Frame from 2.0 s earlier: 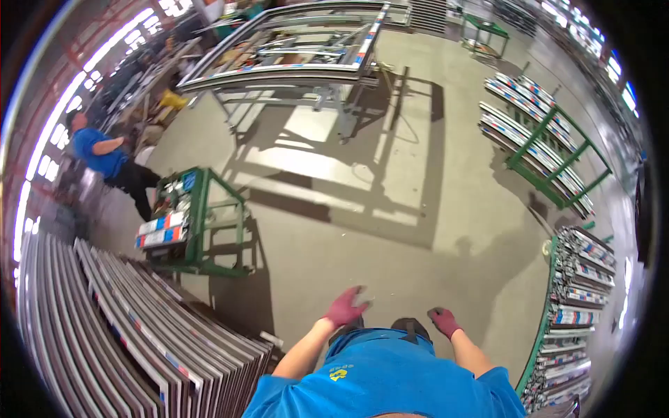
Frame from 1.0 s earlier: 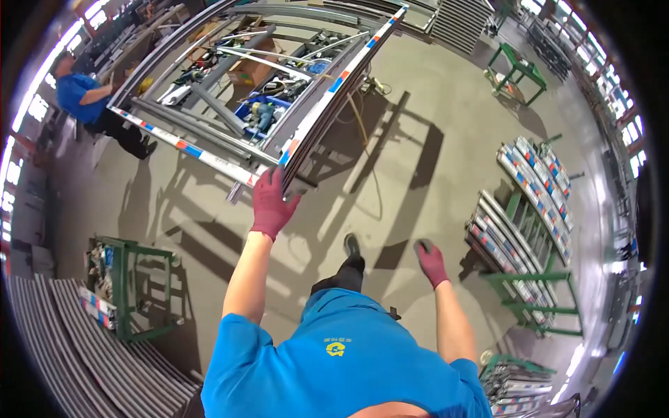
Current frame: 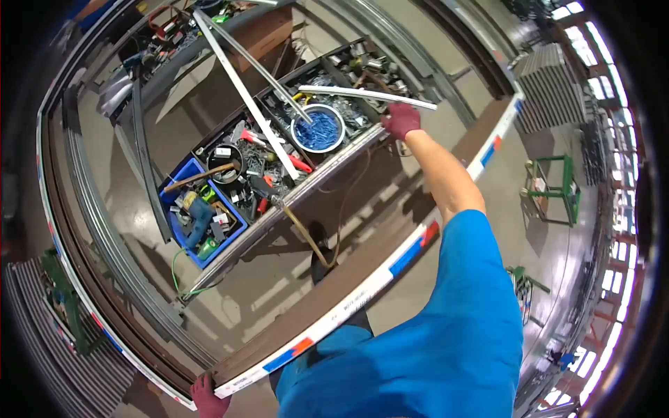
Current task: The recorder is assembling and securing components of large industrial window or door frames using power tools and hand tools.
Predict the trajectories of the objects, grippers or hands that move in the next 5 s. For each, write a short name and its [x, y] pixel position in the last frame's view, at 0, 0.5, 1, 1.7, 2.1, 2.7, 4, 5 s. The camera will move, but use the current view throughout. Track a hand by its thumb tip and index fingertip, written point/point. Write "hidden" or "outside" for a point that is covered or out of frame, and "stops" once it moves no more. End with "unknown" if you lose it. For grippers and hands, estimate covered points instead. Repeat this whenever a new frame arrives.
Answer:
white spacer strip: [366, 95] [386, 99] [273, 338] [226, 366] [244, 367] [270, 367] [303, 334] [263, 357]
wooden-handled hammer: [201, 176] [201, 176] [201, 176] [201, 176] [201, 176] [198, 181] [262, 264] [373, 365]
small white metal jig block: hidden hidden hidden hidden hidden hidden [221, 209] [234, 308]
left hand: [228, 393]/[209, 376] [224, 399]/[207, 378] [284, 355]/[250, 334] [243, 357]/[232, 353] [236, 367]/[228, 367] [253, 366]/[240, 360] [237, 344]/[213, 335] [220, 316]/[220, 298]
right hand: [381, 120]/[391, 107] [409, 109]/[412, 98] [310, 307]/[306, 294] [275, 358]/[245, 342] [268, 347]/[246, 326] [225, 164]/[229, 171] [217, 220]/[228, 207] [355, 312]/[345, 311]

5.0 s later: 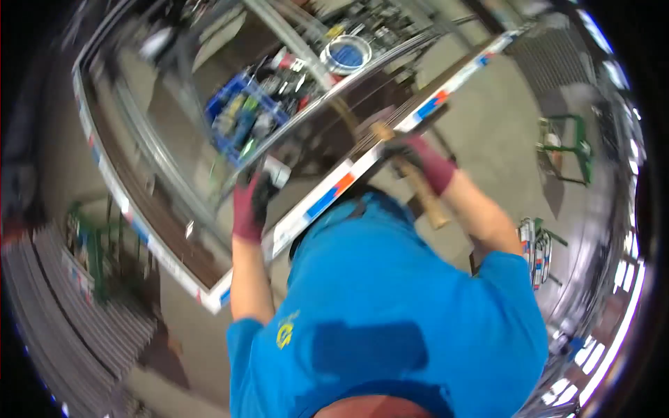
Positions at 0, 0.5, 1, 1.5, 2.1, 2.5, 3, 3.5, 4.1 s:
wooden-handled hammer: [408, 172] [397, 190] [402, 153] [333, 111] [314, 108] [313, 97] [324, 105] [336, 121] [315, 118]
small white metal jig block: [276, 170] [301, 174] [348, 167] [353, 175] [356, 174] [353, 173] [357, 174] [355, 173] [329, 140]
left hand: [263, 176]/[263, 165] [286, 170]/[290, 166] [338, 159]/[339, 161] [342, 169]/[336, 170] [347, 171]/[340, 172] [348, 169]/[340, 172] [346, 174]/[337, 172] [349, 174]/[344, 168] [307, 140]/[306, 141]
right hand: [384, 147]/[375, 154] [382, 163]/[381, 169] [394, 141]/[389, 146] [355, 123]/[345, 120] [344, 107]/[332, 110] [343, 107]/[343, 108] [341, 106]/[343, 108] [350, 118]/[354, 118] [321, 137]/[316, 118]

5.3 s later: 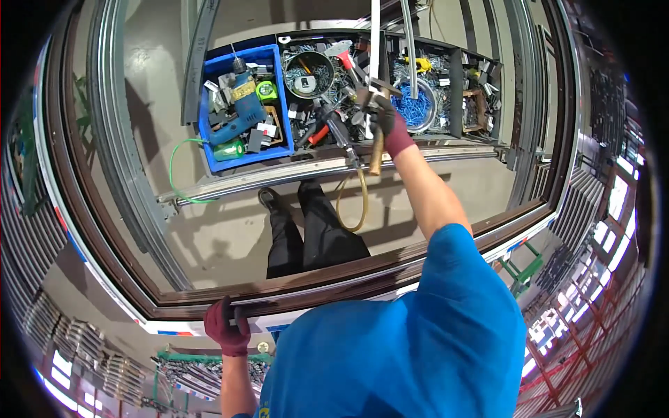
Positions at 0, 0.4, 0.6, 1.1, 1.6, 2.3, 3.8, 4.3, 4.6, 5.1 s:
white spacer strip: [267, 321] [265, 325] [260, 323] [252, 322] [218, 345] [247, 327] [273, 317] stops
wooden-handled hammer: [377, 131] [385, 140] [403, 130] [403, 130] [403, 130] hidden hidden hidden hidden hidden
blue electric drill: [244, 109] [244, 109] [244, 109] [255, 102] [264, 301] [340, 221] [329, 262] [334, 260] [329, 250] [338, 231]
left hand: [238, 309]/[227, 298] [239, 310]/[231, 300] [241, 309]/[234, 303] [246, 307]/[230, 298] [294, 314]/[254, 287] [274, 303]/[249, 296] [265, 308]/[256, 311] [262, 311]/[254, 310] stops
right hand: [377, 97]/[371, 103] [406, 112]/[406, 115] [321, 108]/[336, 89] [242, 106]/[268, 89] [296, 306]/[265, 286] [391, 211]/[348, 177] [360, 251]/[323, 238] [362, 239]/[312, 229] [358, 235]/[319, 223] [366, 201]/[329, 193]

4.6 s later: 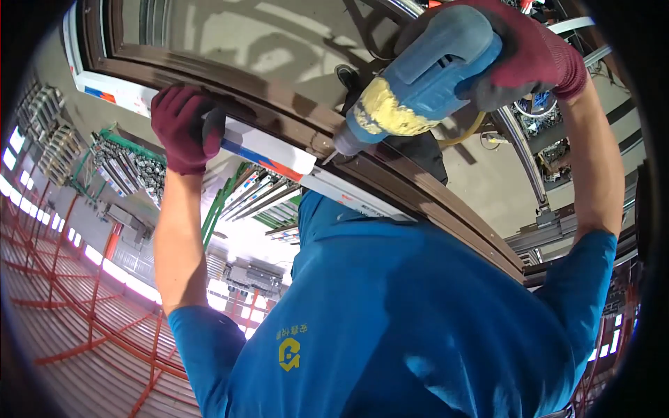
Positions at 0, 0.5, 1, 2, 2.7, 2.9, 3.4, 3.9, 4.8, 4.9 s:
white spacer strip: [228, 126] [223, 127] [220, 130] [219, 136] [200, 116] [182, 111] [164, 75] [144, 109] stops
blue electric drill: [418, 84] [410, 85] [409, 79] [397, 87] [448, 27] outside outside hidden hidden hidden
left hand: [225, 116]/[209, 105] [221, 116]/[208, 104] [220, 117]/[206, 106] [212, 114]/[204, 104] [229, 119]/[213, 104] [231, 126]/[213, 115] [270, 82]/[242, 75] [290, 144]/[266, 130] [389, 192]/[393, 191] [373, 188]/[377, 180]
right hand: [489, 107]/[421, 46] [470, 91]/[438, 43] [475, 109]/[439, 68] [439, 95]/[402, 43] [493, 33]/[459, 1] outside outside unknown

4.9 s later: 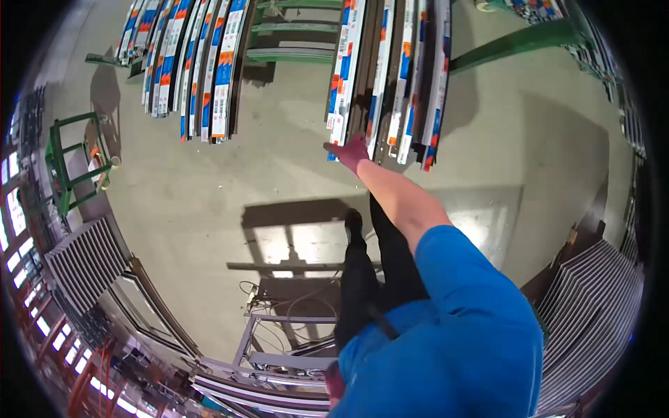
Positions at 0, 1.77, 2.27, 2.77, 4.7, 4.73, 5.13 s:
long brown aluminium profile with white film: [376, 73] [366, 315] [352, 390] outside [392, 413] stops
left hand: [331, 356]/[332, 353] [346, 417]/[333, 410] [450, 406]/[425, 414] [483, 369]/[479, 369] outside outside outside/[396, 417]
right hand: [327, 149]/[359, 134] [293, 214]/[292, 229] [321, 359]/[324, 354] outside [399, 412]/[400, 406] stops

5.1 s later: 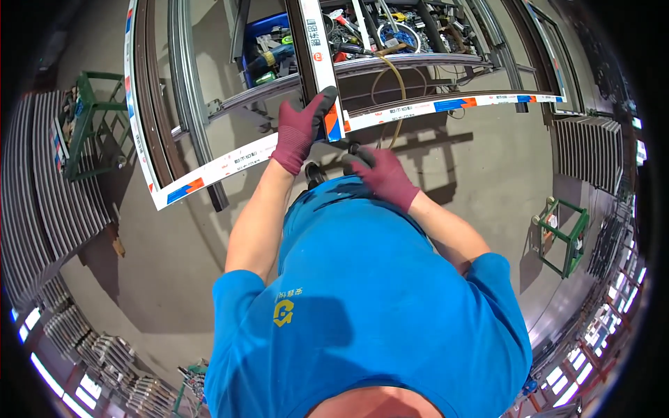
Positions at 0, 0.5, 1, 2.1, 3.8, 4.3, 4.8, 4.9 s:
long brown aluminium profile with white film: [314, 42] [320, 39] [323, 36] [350, 48] [322, 5] stops
pneumatic screwdriver with air hose: hidden hidden hidden hidden [362, 75] [355, 67] [398, 109] [413, 120]
left hand: [331, 92]/[329, 95] [338, 87]/[334, 96] [323, 73]/[334, 88] [305, 120]/[296, 119] [362, 62]/[360, 66] [358, 65]/[354, 60] [238, 34]/[235, 38] [245, 4]/[243, 5]
right hand: [346, 165]/[354, 162] [344, 134]/[346, 123] [342, 65]/[338, 71] [355, 83]/[355, 85] [413, 207]/[416, 199] [364, 117]/[386, 99] [412, 135]/[401, 128] [404, 143]/[405, 135]

